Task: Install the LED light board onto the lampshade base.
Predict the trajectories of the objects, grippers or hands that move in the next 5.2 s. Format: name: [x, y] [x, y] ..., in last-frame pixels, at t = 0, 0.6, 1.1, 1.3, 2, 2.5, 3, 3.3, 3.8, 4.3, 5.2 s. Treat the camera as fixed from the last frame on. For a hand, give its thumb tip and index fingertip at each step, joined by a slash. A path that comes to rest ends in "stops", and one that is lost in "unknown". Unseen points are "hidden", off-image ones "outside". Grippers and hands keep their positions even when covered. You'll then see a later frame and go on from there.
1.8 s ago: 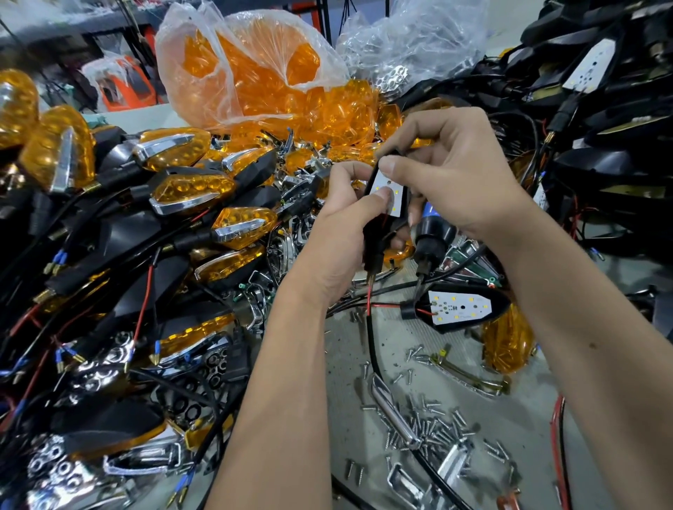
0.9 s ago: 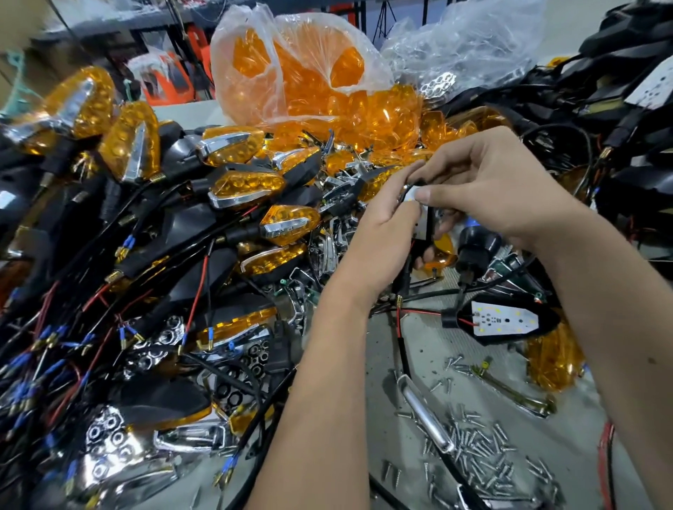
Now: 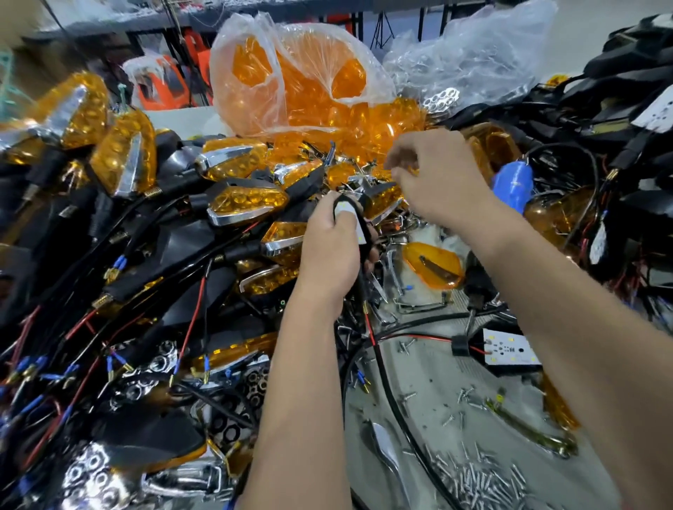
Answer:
black lamp base with LED board and cable: [352, 225] [356, 232] [356, 231] [355, 229] [418, 222] [423, 212] [422, 217] [428, 225] [428, 240] [428, 246] [424, 227]
chrome reflector insert with holes: hidden hidden hidden [370, 189] [496, 168] [498, 161] [615, 121] [584, 129] [447, 218] [431, 235] [419, 216]
left hand: [342, 216]/[355, 203] [347, 221]/[366, 219] [350, 221]/[371, 218] [349, 222]/[371, 217] [413, 217]/[431, 205] [415, 208]/[430, 197] [415, 210]/[436, 204] [421, 218]/[440, 213] [425, 210]/[440, 204] [423, 212]/[441, 203] [415, 203]/[434, 185]
right hand: [396, 167]/[387, 169] [388, 210]/[386, 200] [365, 213]/[355, 199] [371, 201]/[374, 191] [489, 167]/[467, 169] [494, 148]/[486, 180] [624, 108]/[639, 118] [590, 116]/[587, 121] [437, 209]/[437, 174] [419, 235]/[425, 200] [413, 217]/[423, 223]

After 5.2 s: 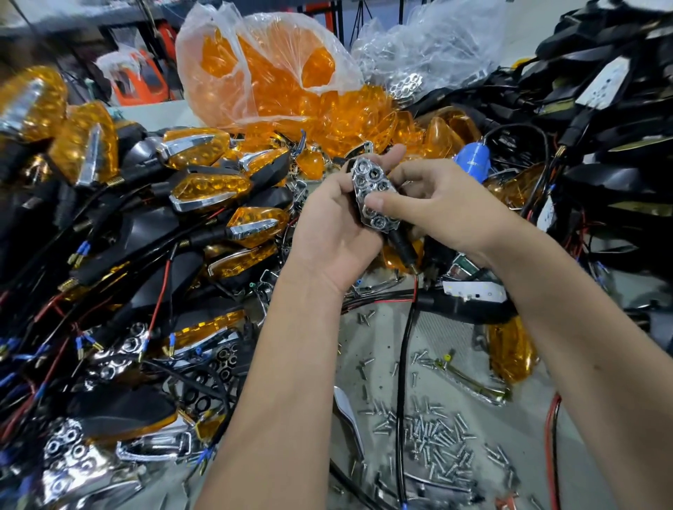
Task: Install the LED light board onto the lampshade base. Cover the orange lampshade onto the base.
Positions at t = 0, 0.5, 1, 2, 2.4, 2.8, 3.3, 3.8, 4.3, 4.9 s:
black lamp base with LED board and cable: [379, 205] [380, 205] [385, 199] [363, 193] [358, 192] [332, 207] [338, 210] [336, 212] [362, 216] [360, 220]
chrome reflector insert with holes: [373, 195] [375, 196] [381, 189] [359, 184] [354, 184] [328, 199] [334, 203] [333, 208] hidden hidden
orange lampshade with chrome strip: [402, 256] [402, 256] [402, 256] [402, 256] [402, 256] [402, 256] [419, 161] [385, 163] [375, 197] [371, 200]
left hand: [369, 183]/[384, 164] [361, 168]/[401, 164] [377, 164]/[386, 179] [359, 147]/[394, 155] [362, 152]/[375, 155] [324, 164]/[337, 163] [348, 181]/[341, 169] [340, 190]/[330, 181] [367, 193]/[378, 173] [364, 187]/[373, 189]
right hand: [367, 195]/[380, 202] [367, 200]/[374, 193] [371, 191]/[384, 193] [352, 190]/[376, 194] [358, 210]/[372, 192] [385, 188]/[423, 210] [424, 183]/[436, 156] [368, 172]/[370, 119] [349, 185]/[368, 157] [352, 181]/[364, 160]

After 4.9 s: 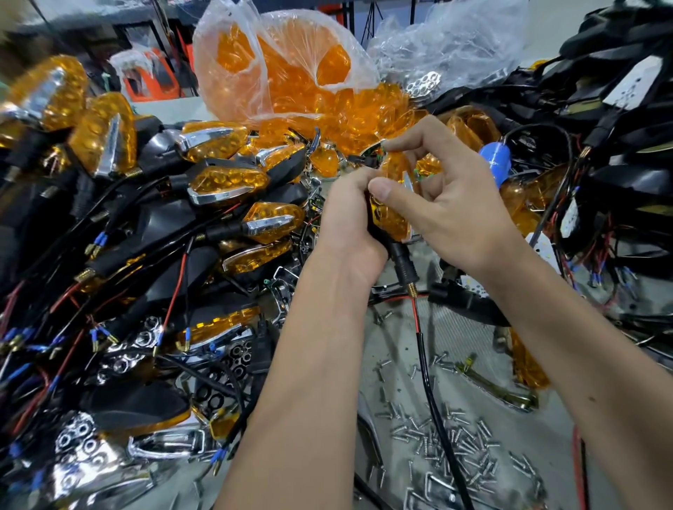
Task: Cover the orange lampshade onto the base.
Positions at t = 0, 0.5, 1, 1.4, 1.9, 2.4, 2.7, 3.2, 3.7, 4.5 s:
black lamp base with LED board and cable: [380, 218] [389, 213] [402, 198] [412, 166] [396, 177] [402, 134] [431, 132] [410, 159] [416, 186] [396, 232]
orange lampshade with chrome strip: [393, 197] [399, 202] [416, 187] [428, 170] [410, 184] [422, 132] [421, 138] [405, 175] [407, 182] [393, 212]
left hand: [384, 184]/[395, 186] [351, 126]/[428, 156] [401, 136]/[398, 170] [424, 180]/[406, 167] [405, 194]/[384, 179] [401, 166]/[383, 155] [373, 139]/[384, 124] [370, 166]/[377, 149] [374, 148]/[390, 142] [297, 136]/[335, 186]
right hand: [375, 176]/[387, 155] [406, 168]/[390, 164] [419, 151]/[414, 156] [444, 137]/[432, 138] [422, 170]/[411, 148] [409, 159]/[396, 139] [399, 166]/[408, 124] [395, 186]/[407, 139] [413, 157]/[402, 190] [405, 201]/[401, 229]

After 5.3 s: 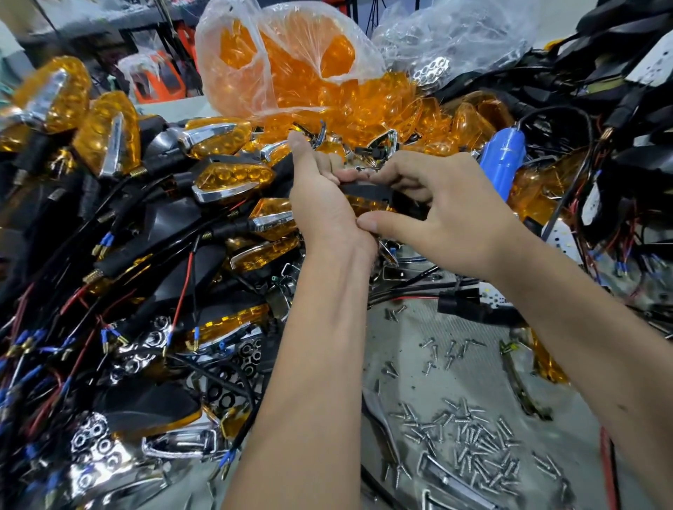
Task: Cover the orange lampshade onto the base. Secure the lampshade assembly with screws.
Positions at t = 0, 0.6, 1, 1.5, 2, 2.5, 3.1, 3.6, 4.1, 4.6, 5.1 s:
black lamp base with LED board and cable: [370, 195] [417, 147] [406, 153] [407, 147] [411, 156] [420, 166] [423, 154] [412, 175] [379, 208] [377, 221] [360, 209]
orange lampshade with chrome strip: [368, 208] [403, 160] [390, 164] [399, 174] [402, 181] [407, 183] [414, 170] [400, 182] [386, 190] [381, 200] [350, 202]
left hand: [297, 136]/[328, 182] [394, 140]/[390, 150] [383, 152]/[383, 158] [378, 154]/[387, 154] [391, 160]/[390, 156] [400, 158]/[388, 154] [379, 160]/[385, 138] [373, 159]/[376, 148] [310, 114]/[357, 155] [319, 111]/[343, 170] [277, 128]/[343, 174]
right hand: [360, 219]/[373, 195] [392, 172]/[433, 145] [395, 179]/[420, 156] [413, 155]/[399, 145] [403, 171]/[392, 163] [408, 171]/[406, 192] [392, 198]/[407, 153] [392, 173]/[392, 170] [380, 163]/[371, 213] [374, 185]/[409, 240] [354, 197]/[361, 206]

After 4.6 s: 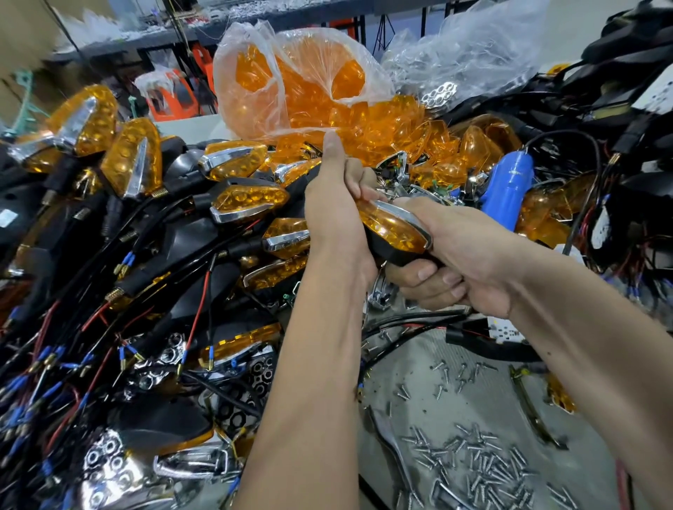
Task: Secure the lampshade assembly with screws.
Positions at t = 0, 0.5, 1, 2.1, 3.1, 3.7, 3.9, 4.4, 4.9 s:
black lamp base with LED board and cable: [389, 244] [371, 232] [364, 221] [365, 221] [345, 216] [335, 233] [336, 234] [349, 235] [349, 236]
orange lampshade with chrome strip: [393, 224] [362, 224] [362, 235] [356, 235] [336, 208] [329, 219] [330, 219] [343, 222] [344, 222]
left hand: [334, 137]/[357, 195] [292, 152]/[355, 197] [288, 154]/[334, 208] [290, 164]/[319, 200] [349, 176]/[345, 170] [329, 151]/[339, 194] [332, 153]/[335, 196] [352, 179]/[345, 200] [359, 173]/[361, 196]
right hand: [386, 209]/[421, 265] [366, 220]/[373, 228] [357, 252]/[377, 233] [357, 269]/[359, 215] [378, 240]/[404, 251] [398, 335]/[395, 332] [404, 346]/[386, 329] [384, 340]/[377, 333] [394, 333]/[389, 331]

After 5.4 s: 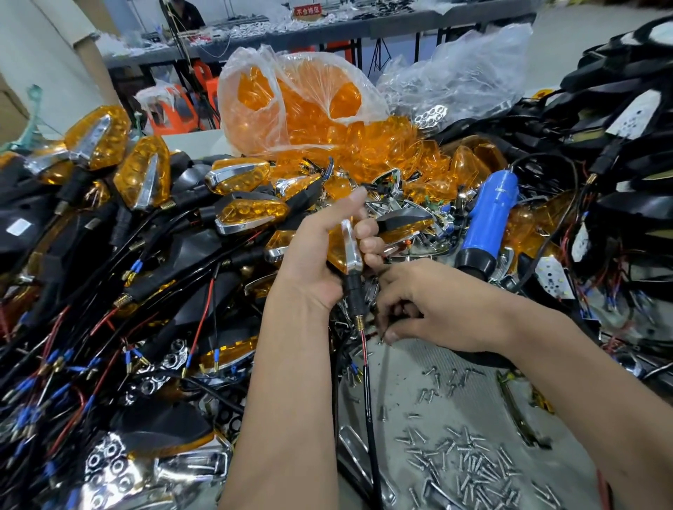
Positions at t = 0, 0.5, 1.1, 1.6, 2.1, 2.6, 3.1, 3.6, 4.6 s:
black lamp base with LED board and cable: [348, 256] [354, 256] [362, 227] [376, 203] [357, 229] [382, 235] [394, 240] stops
orange lampshade with chrome strip: [345, 244] [354, 245] [372, 216] [378, 232] hidden hidden hidden hidden hidden
left hand: [374, 195]/[361, 215] [373, 241]/[364, 224] [346, 205]/[369, 196] [397, 175]/[412, 186] [373, 194]/[376, 207] [365, 186]/[398, 220] [371, 193]/[399, 224] [372, 191]/[404, 222] [373, 192]/[416, 229]
right hand: [383, 339]/[384, 338] [407, 229]/[400, 226] [364, 267]/[385, 235] [380, 222]/[401, 230] [405, 217]/[399, 212] [396, 216]/[397, 213] [391, 218]/[393, 213] [389, 222]/[390, 215] [437, 218]/[529, 193]

